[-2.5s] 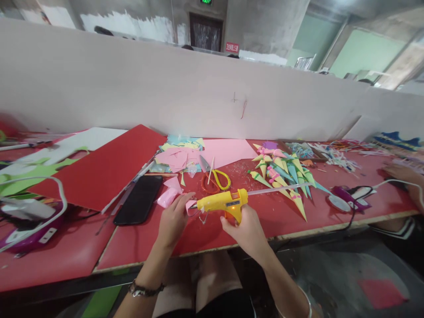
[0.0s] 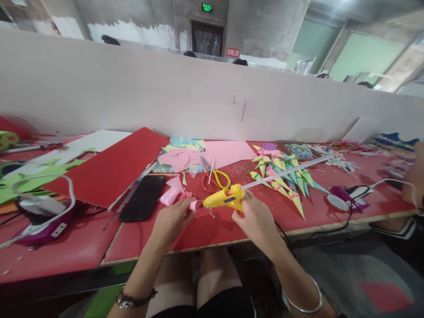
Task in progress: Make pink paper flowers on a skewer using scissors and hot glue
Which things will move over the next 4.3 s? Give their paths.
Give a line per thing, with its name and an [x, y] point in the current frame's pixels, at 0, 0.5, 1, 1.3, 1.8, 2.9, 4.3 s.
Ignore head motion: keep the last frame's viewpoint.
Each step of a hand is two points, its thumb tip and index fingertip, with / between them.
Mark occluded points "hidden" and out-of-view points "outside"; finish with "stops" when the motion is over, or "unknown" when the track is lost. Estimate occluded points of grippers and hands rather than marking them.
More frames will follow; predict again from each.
yellow hot glue gun: [224, 199] [226, 196] [227, 197] [229, 200] [239, 201] [240, 202] [238, 204]
pink paper cone: [194, 205] [196, 208] [198, 211] [202, 212] [210, 213] stops
left hand: [188, 210]/[193, 200] [193, 213]/[191, 217] [197, 215]/[195, 221] [204, 220]/[198, 223] [157, 206]/[157, 202] [132, 210]/[127, 202] [206, 217]/[208, 209]
right hand: [240, 208]/[234, 198] [242, 207]/[236, 196] [234, 207]/[235, 195] [235, 209]/[237, 197] [241, 211]/[243, 209] stops

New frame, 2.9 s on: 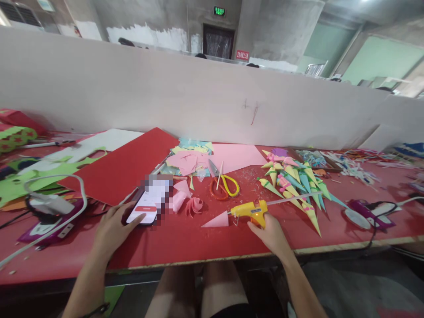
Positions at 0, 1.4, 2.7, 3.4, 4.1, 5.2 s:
yellow hot glue gun: [250, 210] [248, 213] [254, 216] stops
left hand: [140, 212]/[134, 203] [214, 224]/[216, 216] [154, 191]/[159, 182] [140, 186]/[148, 189] [144, 190]/[151, 195] [151, 195]/[161, 197]
right hand: [252, 221]/[254, 220] [249, 222]/[252, 220] [251, 226]/[256, 227] [252, 228]/[260, 232] stops

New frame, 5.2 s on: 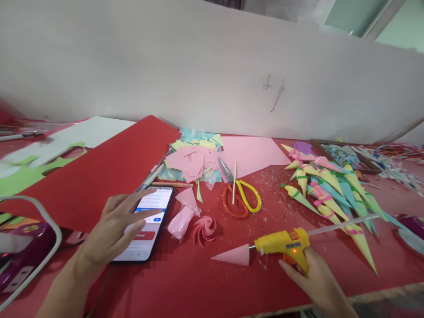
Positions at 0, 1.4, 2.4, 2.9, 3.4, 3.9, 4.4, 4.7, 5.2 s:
yellow hot glue gun: [284, 243] [273, 235] [282, 242] [280, 257] [274, 248] [269, 240] [265, 239] [265, 242] [264, 246]
pink paper cone: [235, 256] [235, 241] [225, 252] [229, 272] [232, 279] [224, 265] [215, 256] [212, 251] [211, 250]
left hand: [144, 218]/[160, 215] [223, 248]/[226, 247] [234, 257]/[232, 254] [247, 279]/[239, 278] [248, 286]/[230, 291] [231, 273]/[226, 277] [218, 264]/[223, 254] [212, 258]/[215, 252] [216, 254]/[213, 248]
right hand: [283, 258]/[289, 258] [275, 253]/[279, 250] [287, 261]/[286, 250] [288, 273]/[288, 249] [293, 266]/[286, 252] [292, 258]/[282, 241] [291, 260]/[278, 235] [295, 264]/[277, 237] [290, 269]/[276, 242]

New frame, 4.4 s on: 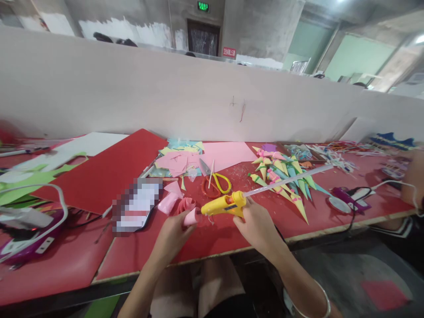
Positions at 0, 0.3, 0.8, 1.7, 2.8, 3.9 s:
left hand: [193, 223]/[198, 221] [190, 223]/[193, 222] [192, 221]/[191, 220] [189, 225]/[193, 212] [187, 225]/[191, 221] [183, 220]/[184, 216]
right hand: [240, 214]/[234, 202] [242, 215]/[234, 203] [238, 218]/[231, 205] [234, 214]/[231, 206] [236, 219]/[228, 209] [237, 221]/[233, 213]

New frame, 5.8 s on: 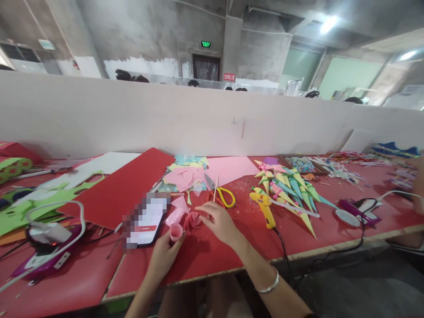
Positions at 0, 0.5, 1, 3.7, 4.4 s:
pink paper cone: [176, 233] [178, 235] [191, 228] hidden [189, 228]
swirled pink paper petals: [192, 220] [198, 221] [222, 216] hidden [216, 205]
left hand: [186, 231]/[179, 244] [186, 234]/[178, 247] [186, 236]/[188, 225] [237, 169]/[237, 167] [214, 182]/[217, 181]
right hand: [200, 218]/[193, 211] [199, 214]/[192, 215] [230, 216]/[227, 213] unknown

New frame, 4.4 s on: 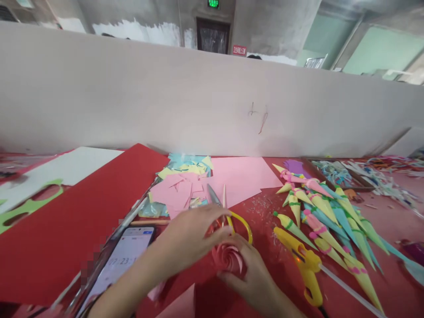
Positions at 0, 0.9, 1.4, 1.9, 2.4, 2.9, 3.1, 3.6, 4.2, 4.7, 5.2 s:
swirled pink paper petals: [228, 257] [226, 260] [221, 263] [223, 258] [227, 261] [225, 266] [224, 268] [229, 260] [228, 258] [230, 265] [232, 264]
right hand: [222, 273]/[220, 248] [221, 271]/[218, 245] [214, 280]/[213, 243] [221, 278]/[216, 250] [226, 260]/[221, 248] [224, 257]/[218, 257] [223, 263]/[217, 259] [225, 264]/[225, 253] [228, 257]/[226, 252] [228, 262]/[224, 260] [226, 266]/[226, 260]

